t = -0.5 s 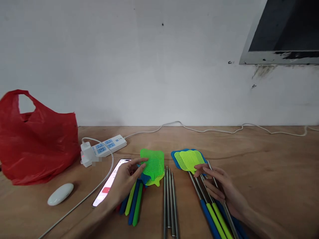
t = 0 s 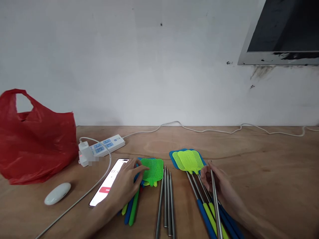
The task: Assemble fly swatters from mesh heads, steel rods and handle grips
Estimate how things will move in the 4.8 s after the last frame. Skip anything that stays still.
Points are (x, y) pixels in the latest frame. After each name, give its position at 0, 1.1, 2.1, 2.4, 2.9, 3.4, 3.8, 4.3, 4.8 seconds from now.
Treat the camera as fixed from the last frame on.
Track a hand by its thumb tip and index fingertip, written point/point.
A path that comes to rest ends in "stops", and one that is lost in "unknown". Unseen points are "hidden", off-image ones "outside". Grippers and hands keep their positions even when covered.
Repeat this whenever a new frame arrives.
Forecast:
telescopic steel rod: (216, 201) (169, 184) (171, 186) (171, 189) (171, 196) (195, 201) (179, 210) stops
left hand: (142, 171)/(149, 171) (158, 190)/(157, 196) (144, 198)/(137, 210) (142, 199)/(135, 210) (155, 205)/(150, 218) (160, 196)/(153, 212) (158, 205)/(159, 210) (151, 212)/(171, 203) (161, 215)/(176, 211)
right hand: (206, 161)/(202, 178) (188, 179)/(187, 179) (203, 179)/(201, 178) (207, 180)/(207, 179) (190, 188)/(192, 189) (191, 165)/(193, 173) (189, 171)/(186, 174) (190, 188)/(191, 193) (193, 186)/(194, 190)

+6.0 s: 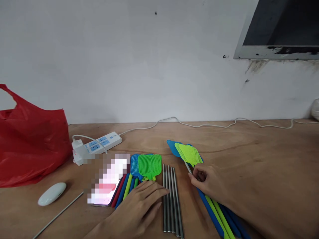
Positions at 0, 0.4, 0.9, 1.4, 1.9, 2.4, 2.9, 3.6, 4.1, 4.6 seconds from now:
blue mesh swatter head: (174, 148) (176, 139) (199, 137) (223, 153) (209, 157) (204, 158) (207, 158) (225, 159) (224, 168) (216, 168)
telescopic steel rod: (189, 170) (190, 164) (199, 167) (191, 168) (181, 178) (172, 178) (173, 179) (180, 180) (173, 192) (182, 195)
blue handle grip: (210, 211) (213, 199) (200, 202) (168, 179) (157, 194) (149, 194) (149, 194) (138, 202) (145, 208) (150, 212)
left hand: (160, 204)/(175, 194) (156, 194)/(166, 192) (154, 191)/(164, 188) (153, 188)/(160, 181) (159, 194)/(159, 200) (158, 194)/(161, 191) (157, 194)/(162, 190) (144, 207)/(151, 195) unknown
right hand: (189, 174)/(199, 183) (191, 166)/(197, 174) (196, 159)/(196, 167) (201, 155)/(197, 162) (199, 157)/(188, 162) (197, 159)/(194, 164) (196, 164)/(190, 166) (210, 162)/(210, 163) (208, 172)/(210, 179) (199, 177)/(196, 180)

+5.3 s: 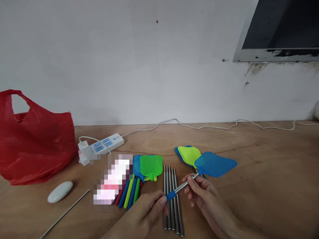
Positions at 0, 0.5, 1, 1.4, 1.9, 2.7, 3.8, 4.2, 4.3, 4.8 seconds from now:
blue mesh swatter head: (215, 164) (213, 141) (191, 140) (181, 144) (172, 156) (160, 183) (165, 170) (172, 167) (170, 165) (150, 164)
telescopic steel rod: (182, 186) (191, 180) (206, 191) (208, 196) (213, 205) (211, 200) (206, 186) (206, 191) (205, 189) (206, 193)
blue handle grip: (166, 199) (133, 178) (131, 196) (131, 197) (130, 199) hidden hidden hidden hidden hidden
left hand: (163, 197)/(164, 213) (134, 178)/(130, 185) (136, 182)/(125, 195) (134, 181)/(128, 189) (137, 181)/(136, 178) (151, 174)/(146, 186) (153, 170)/(155, 161) (158, 168)/(163, 169) (156, 168)/(159, 165) (147, 167)/(148, 169)
right hand: (193, 172)/(188, 176) (197, 160)/(195, 168) (196, 162)/(195, 175) (193, 165)/(190, 176) (190, 175)/(193, 192) (186, 195)/(198, 210) (187, 163)/(178, 170) (185, 167)/(179, 177) (187, 163)/(180, 172) (193, 160)/(190, 171)

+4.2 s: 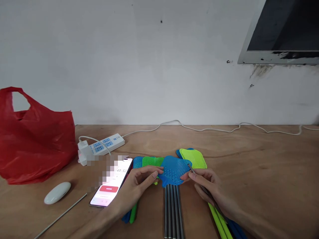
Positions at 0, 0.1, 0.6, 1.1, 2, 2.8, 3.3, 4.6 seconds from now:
blue mesh swatter head: (174, 171) (172, 168) (151, 166) stops
telescopic steel rod: (210, 198) (209, 195) (208, 198) (197, 197) (190, 206) stops
blue mesh swatter head: hidden hidden hidden hidden hidden (197, 157) (196, 160) (224, 159)
telescopic steel rod: hidden hidden hidden hidden hidden hidden (205, 183) (191, 173)
blue handle grip: hidden hidden hidden hidden hidden hidden (227, 219) (167, 186)
lime-green fly swatter: (207, 197) (207, 197) (207, 197) (207, 197) (207, 198) (204, 198) (200, 197) (200, 197)
left hand: (160, 172)/(164, 172) (157, 171)/(160, 168) (147, 169)/(149, 171) (149, 175)/(152, 176) (155, 186)/(158, 190) (156, 186)/(159, 191) (155, 187)/(158, 191) (160, 191)/(164, 181)
right hand: (188, 171)/(181, 181) (190, 167)/(182, 176) (196, 163)/(192, 175) (187, 177)/(185, 169) (201, 177)/(210, 187) (200, 178)/(204, 183) (207, 178)/(204, 172) (203, 165)/(198, 164)

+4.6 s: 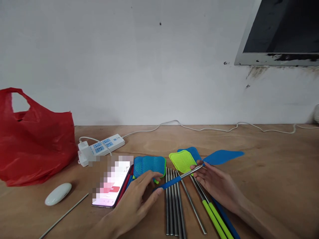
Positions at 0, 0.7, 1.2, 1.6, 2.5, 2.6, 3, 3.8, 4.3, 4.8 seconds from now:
blue mesh swatter head: (223, 157) (216, 161) (222, 158) (206, 166) (221, 143) (213, 143) (186, 142) (165, 177) (166, 174) (150, 157)
telescopic steel rod: (191, 171) (182, 178) (174, 179) (171, 183) (201, 182) (201, 190) (217, 191) (216, 205) (214, 200) (215, 190)
blue handle grip: (168, 184) (158, 192) (134, 198) (144, 198) (137, 186) (138, 183) (135, 195) hidden hidden hidden
left hand: (162, 189)/(165, 179) (167, 191)/(171, 185) (143, 196)/(149, 190) (153, 196)/(157, 192) (146, 186)/(139, 198) (143, 181)/(135, 192) (140, 183)/(130, 196) (147, 174)/(160, 158) (155, 169)/(148, 183) (140, 151)/(137, 163)
right hand: (203, 163)/(198, 162) (201, 165)/(194, 166) (221, 157)/(219, 159) (204, 168)/(202, 175) (209, 157)/(207, 160) (206, 158)/(203, 162) (196, 159)/(192, 166) (187, 187)/(189, 207) (186, 188)/(191, 207) (191, 167)/(192, 180)

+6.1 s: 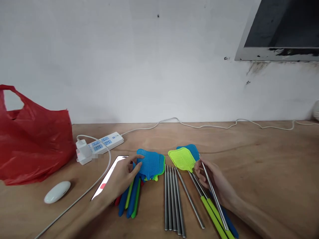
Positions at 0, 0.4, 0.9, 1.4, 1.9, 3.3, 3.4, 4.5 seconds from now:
telescopic steel rod: (214, 195) (195, 184) (174, 180) (173, 177) (174, 198) (203, 178) (202, 184) (189, 191)
left hand: (142, 161)/(144, 158) (142, 165)/(146, 163) (161, 188)/(162, 190) (140, 190)/(139, 196) (146, 204)/(146, 210) (161, 188)/(158, 197) (160, 187)/(156, 196) (162, 201)/(159, 209)
right hand: (198, 158)/(198, 171) (202, 156)/(199, 166) (190, 171)/(191, 173) (213, 165)/(213, 166) (204, 183)/(203, 182) (192, 153)/(192, 158) (189, 156)/(191, 158) (197, 170)/(203, 175)

